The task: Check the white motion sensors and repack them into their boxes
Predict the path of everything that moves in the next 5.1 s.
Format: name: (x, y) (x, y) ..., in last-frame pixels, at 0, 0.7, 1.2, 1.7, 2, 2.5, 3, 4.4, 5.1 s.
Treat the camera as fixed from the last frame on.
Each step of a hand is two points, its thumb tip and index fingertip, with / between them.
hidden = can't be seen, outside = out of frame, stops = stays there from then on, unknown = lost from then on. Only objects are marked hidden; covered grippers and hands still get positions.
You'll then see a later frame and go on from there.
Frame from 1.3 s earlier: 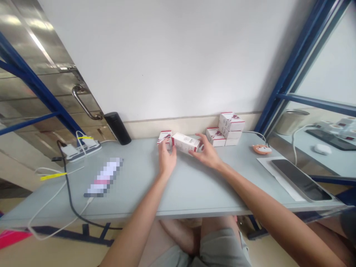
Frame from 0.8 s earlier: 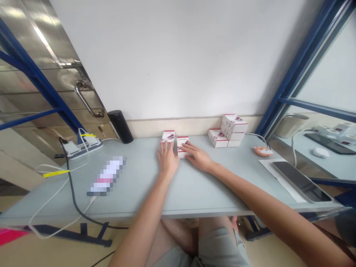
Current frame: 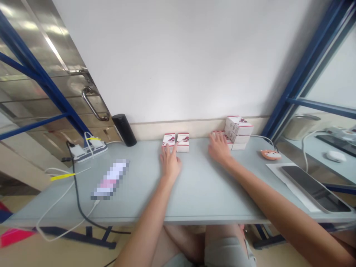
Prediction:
white and red sensor box: (222, 140) (206, 144) (201, 141) (198, 148) (202, 149) (206, 149) (202, 151) (194, 147) (193, 148)
small white mounting bracket: hidden hidden hidden hidden hidden hidden hidden (214, 128) (206, 152)
left hand: (175, 159)/(177, 144) (180, 157)/(183, 144) (196, 140)/(187, 132) (200, 147)/(192, 136) (203, 150)/(198, 138) (206, 156)/(208, 144) (206, 155)/(207, 144) (199, 149)/(191, 138) (199, 149)/(193, 140)
right hand: (209, 147)/(207, 135) (207, 148)/(206, 139) (207, 140)/(202, 143) (201, 145)/(198, 136) (202, 146)/(199, 142) (212, 131)/(210, 142) (207, 138)/(206, 135) (213, 133)/(213, 134) (212, 138)/(208, 136)

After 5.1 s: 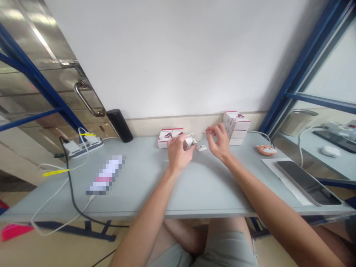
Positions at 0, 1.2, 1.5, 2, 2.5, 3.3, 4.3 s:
white and red sensor box: (188, 143) (190, 142) (191, 141) (192, 144) (193, 143) (195, 143) (166, 150)
white motion sensor: hidden hidden hidden hidden hidden (210, 130) (201, 136)
clear plastic bag: hidden hidden hidden hidden hidden (212, 128) (204, 134)
right hand: (208, 133)/(204, 132) (209, 145)/(207, 144) (206, 133)/(203, 132) (196, 138)/(195, 138) (201, 137)/(199, 138) (222, 121)/(221, 126) (214, 124)/(213, 128)

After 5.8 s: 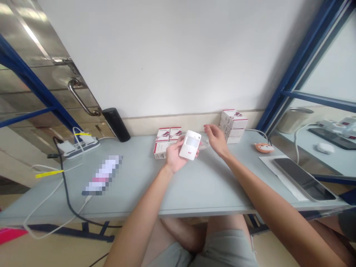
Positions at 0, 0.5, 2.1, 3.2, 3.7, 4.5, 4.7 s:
white motion sensor: (190, 145) (193, 150) (195, 151) (183, 145) (178, 138) (184, 145) (185, 147)
left hand: (186, 140)/(190, 137) (189, 144)/(199, 144) (190, 147)/(201, 148) (177, 134)/(190, 138) (173, 133)/(184, 133) (182, 138)/(192, 141) (184, 140)/(194, 144)
right hand: (207, 126)/(203, 127) (218, 116)/(212, 123) unknown

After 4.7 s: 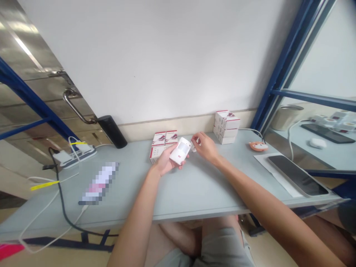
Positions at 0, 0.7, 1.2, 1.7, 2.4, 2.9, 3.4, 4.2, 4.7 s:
white motion sensor: (180, 151) (182, 152) (181, 151) (181, 145) (195, 148) (195, 148) (192, 147) (178, 140) (178, 141)
clear plastic bag: (190, 143) (188, 143) (184, 137) (182, 132) (200, 139) (197, 144) (192, 145) (175, 140) (179, 139)
left hand: (179, 144)/(188, 147) (182, 145)/(190, 147) (181, 143)/(182, 135) (179, 140)/(180, 138) (196, 153)/(193, 144) (199, 155)/(192, 143) (196, 152)/(191, 146) (176, 139)/(176, 138) (182, 142)/(173, 133)
right hand: (193, 140)/(193, 141) (194, 139)/(190, 136) (190, 140)/(184, 140) (188, 136)/(188, 135) (200, 155)/(197, 150) (201, 160)/(195, 153) (199, 159)/(196, 155) (192, 139)/(193, 136) (189, 140)/(192, 138)

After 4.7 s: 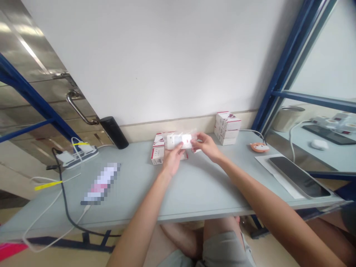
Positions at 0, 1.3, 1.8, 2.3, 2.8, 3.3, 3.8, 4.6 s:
white and red sensor box: (159, 155) (159, 155) (159, 155) (159, 155) (164, 152) (173, 151) (174, 152) (171, 147)
white motion sensor: (180, 142) (188, 148) (188, 138) (183, 148) (190, 142) (189, 137) (187, 136) (170, 131)
clear plastic bag: (181, 140) (190, 146) (189, 138) (183, 148) (190, 140) (188, 135) (187, 133) (169, 128)
left hand: (183, 143)/(175, 134) (180, 139)/(190, 143) (184, 141)/(188, 143) (172, 137)/(181, 148) (181, 154)/(178, 145) (187, 157)/(184, 140) (187, 152)/(181, 134) (179, 145)/(167, 133)
right hand: (190, 141)/(193, 139) (195, 136)/(197, 141) (197, 133)/(199, 137) (191, 156)/(188, 139) (189, 153)/(194, 132) (189, 148)/(196, 140) (187, 150)/(194, 142) (183, 149)/(178, 142)

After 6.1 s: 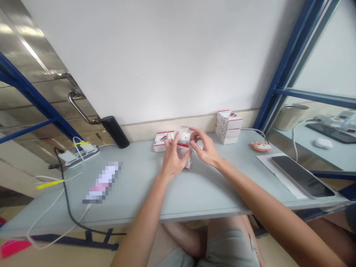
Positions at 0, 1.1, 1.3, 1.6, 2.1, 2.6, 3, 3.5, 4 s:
small white mounting bracket: hidden hidden hidden hidden hidden (199, 149) (197, 148) (184, 146) (187, 144)
left hand: (189, 151)/(177, 132) (183, 147)/(183, 141) (183, 147)/(184, 143) (184, 147)/(177, 135) (181, 145)/(183, 141) (182, 145)/(183, 141) (180, 145)/(183, 139) (177, 141)/(181, 142) (182, 143)/(174, 134)
right hand: (191, 142)/(189, 129) (190, 139)/(189, 138) (190, 138)/(193, 127) (191, 139)/(192, 139) (191, 142)/(192, 143) (202, 133)/(198, 133) (198, 148)/(196, 146) (189, 150)/(187, 145) (188, 147)/(184, 137)

